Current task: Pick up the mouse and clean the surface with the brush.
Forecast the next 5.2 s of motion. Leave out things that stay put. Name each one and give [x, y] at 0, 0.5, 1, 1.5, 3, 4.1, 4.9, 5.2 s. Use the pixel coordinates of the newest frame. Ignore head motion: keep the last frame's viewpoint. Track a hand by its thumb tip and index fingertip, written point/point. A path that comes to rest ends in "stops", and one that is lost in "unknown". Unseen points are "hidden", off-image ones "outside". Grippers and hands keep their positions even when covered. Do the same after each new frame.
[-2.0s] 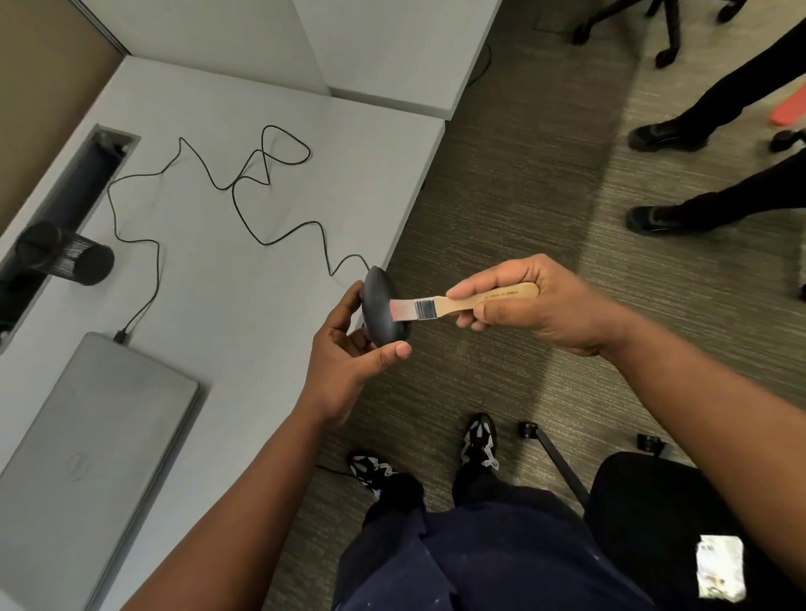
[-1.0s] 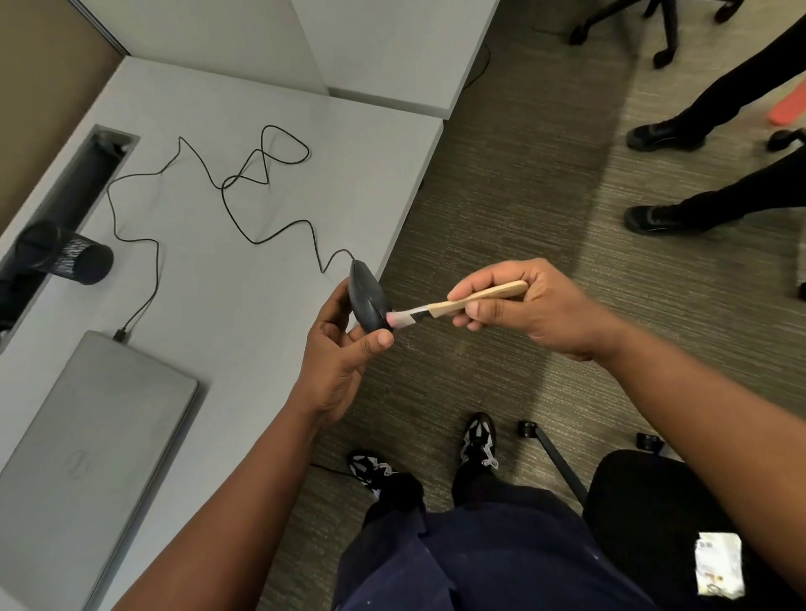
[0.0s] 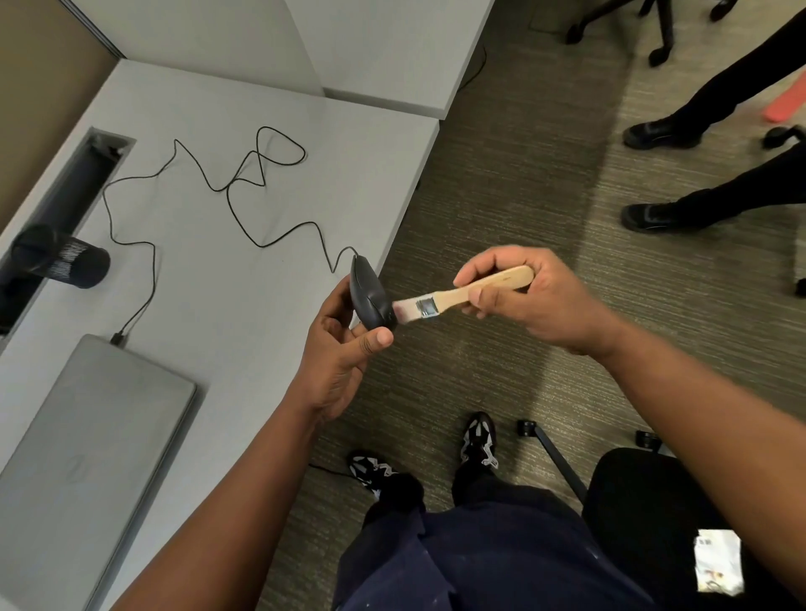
black wired computer mouse: [370, 294] [366, 297] [361, 297] [368, 309] [383, 322] [380, 328] [378, 311] [368, 304]
small wooden-handled paintbrush: [461, 295] [449, 316] [451, 302] [454, 278] [446, 275] [447, 285] [444, 264] [440, 295]
left hand: [404, 338]/[377, 283] [398, 335]/[374, 290] [403, 344]/[377, 291] [395, 366]/[364, 276] [404, 385]/[377, 277] [404, 388]/[374, 282] [400, 374]/[372, 270] [393, 364]/[362, 266]
right hand: [470, 292]/[460, 286] [456, 317]/[448, 320] [461, 306]/[452, 307] [464, 285]/[459, 277] [450, 277]/[444, 269] [460, 293]/[448, 288] [458, 277]/[446, 273] [451, 302]/[439, 300]

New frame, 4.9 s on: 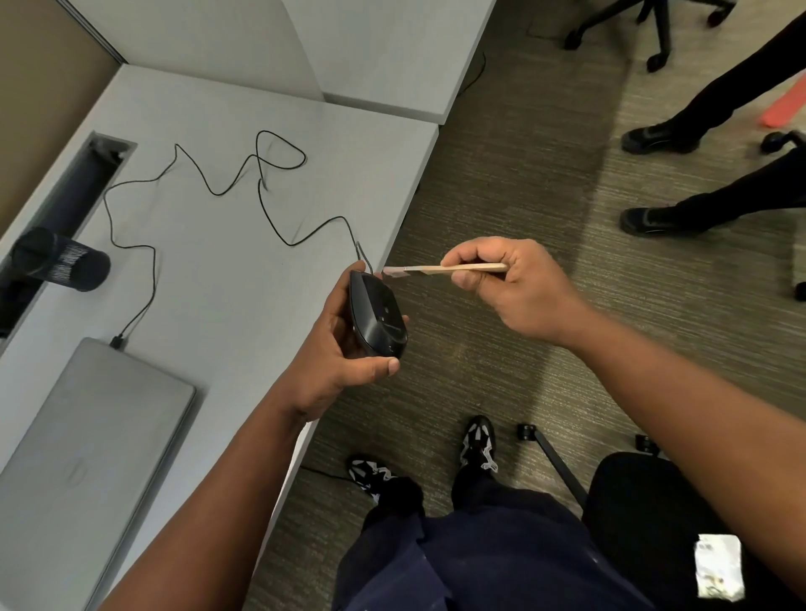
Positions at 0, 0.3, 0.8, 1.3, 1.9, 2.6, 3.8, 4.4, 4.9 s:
black wired computer mouse: [378, 315] [368, 307] [362, 302] [361, 302] [365, 303] [365, 315] [393, 327] stops
small wooden-handled paintbrush: [443, 268] [439, 299] [434, 303] [452, 303] [459, 276] [436, 286] [433, 248] [408, 273] [416, 267]
left hand: [399, 378]/[372, 274] [392, 367]/[361, 270] [389, 354]/[359, 268] [394, 358]/[364, 273] [396, 361]/[357, 261] [391, 369]/[355, 267] [410, 377]/[323, 254] [411, 381]/[314, 258] [412, 381]/[313, 259]
right hand: [457, 282]/[445, 277] [450, 306]/[438, 304] [453, 312]/[434, 304] [466, 307]/[450, 301] [465, 283]/[462, 276] [437, 294]/[430, 288] [434, 237]/[430, 240] [415, 281]/[404, 276] [420, 276]/[410, 274]

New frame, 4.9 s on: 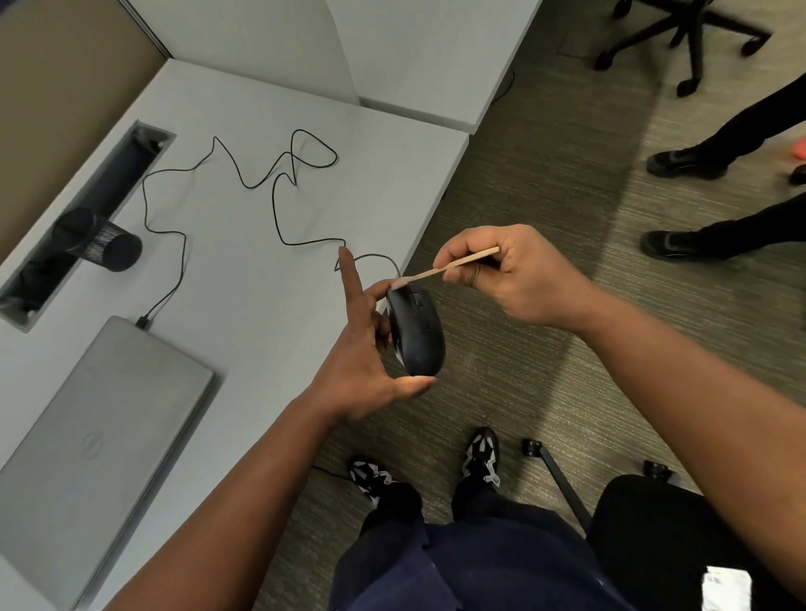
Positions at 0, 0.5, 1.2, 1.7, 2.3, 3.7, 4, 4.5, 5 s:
black wired computer mouse: [416, 330] [417, 330] [415, 323] [415, 320] [417, 324] [406, 327] [404, 315] stops
small wooden-handled paintbrush: [445, 267] [444, 268] [454, 260] [465, 254] [436, 273] [417, 313] [440, 317] [475, 313] [459, 308]
left hand: [430, 380]/[346, 253] [431, 382]/[349, 254] [429, 380]/[367, 261] [432, 374]/[355, 251] [433, 374]/[352, 246] [427, 368]/[339, 251] [425, 362]/[339, 241] [427, 365]/[337, 239] [427, 373]/[341, 244]
right hand: [449, 277]/[438, 273] [450, 277]/[437, 276] [460, 268]/[452, 266] [466, 261]/[459, 258] [438, 284]/[425, 282] [419, 302]/[417, 315] [441, 313]/[437, 321] [476, 310]/[467, 310] [464, 306]/[453, 306]

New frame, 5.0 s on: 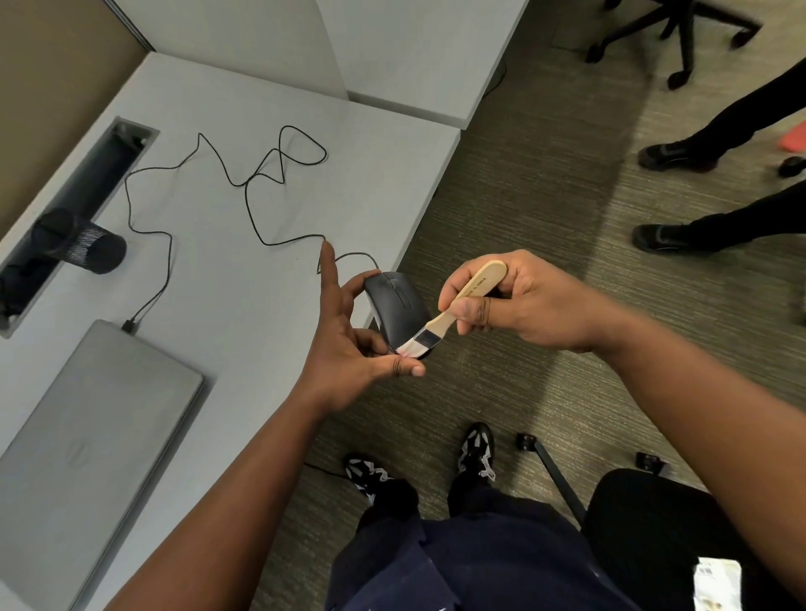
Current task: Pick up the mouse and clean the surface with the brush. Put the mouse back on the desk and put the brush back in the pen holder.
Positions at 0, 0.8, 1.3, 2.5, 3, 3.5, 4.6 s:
black wired computer mouse: [398, 312] [397, 309] [400, 315] [394, 311] [387, 300] [333, 284] [293, 206]
small wooden-handled paintbrush: [452, 311] [463, 312] [470, 260] [469, 291] [427, 275] [355, 263] [295, 187]
left hand: [420, 377]/[331, 245] [418, 369]/[336, 244] [419, 368]/[359, 243] [418, 366]/[352, 246] [415, 357]/[340, 245] [366, 339]/[284, 240] [270, 224]/[270, 200]
right hand: [457, 309]/[446, 309] [471, 307]/[462, 306] [470, 256]/[464, 259] [453, 258]/[470, 291] [380, 307]/[431, 305] [323, 313]/[357, 292] [293, 226]/[308, 200]

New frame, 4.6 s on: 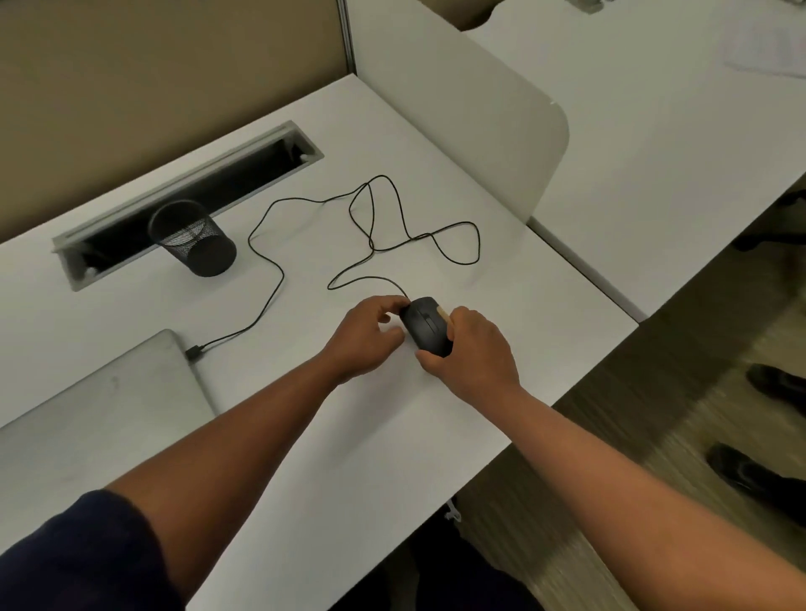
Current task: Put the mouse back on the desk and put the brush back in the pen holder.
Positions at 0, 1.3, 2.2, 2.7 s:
small wooden-handled paintbrush: [445, 316] hidden [170, 213] [179, 228]
left hand: [394, 331]/[405, 301] [337, 340]/[346, 318] [152, 350]/[159, 346] [154, 350]/[153, 341]
right hand: [421, 354]/[452, 339] [423, 270]/[427, 289] [172, 206]/[170, 206] [179, 223]/[173, 220]

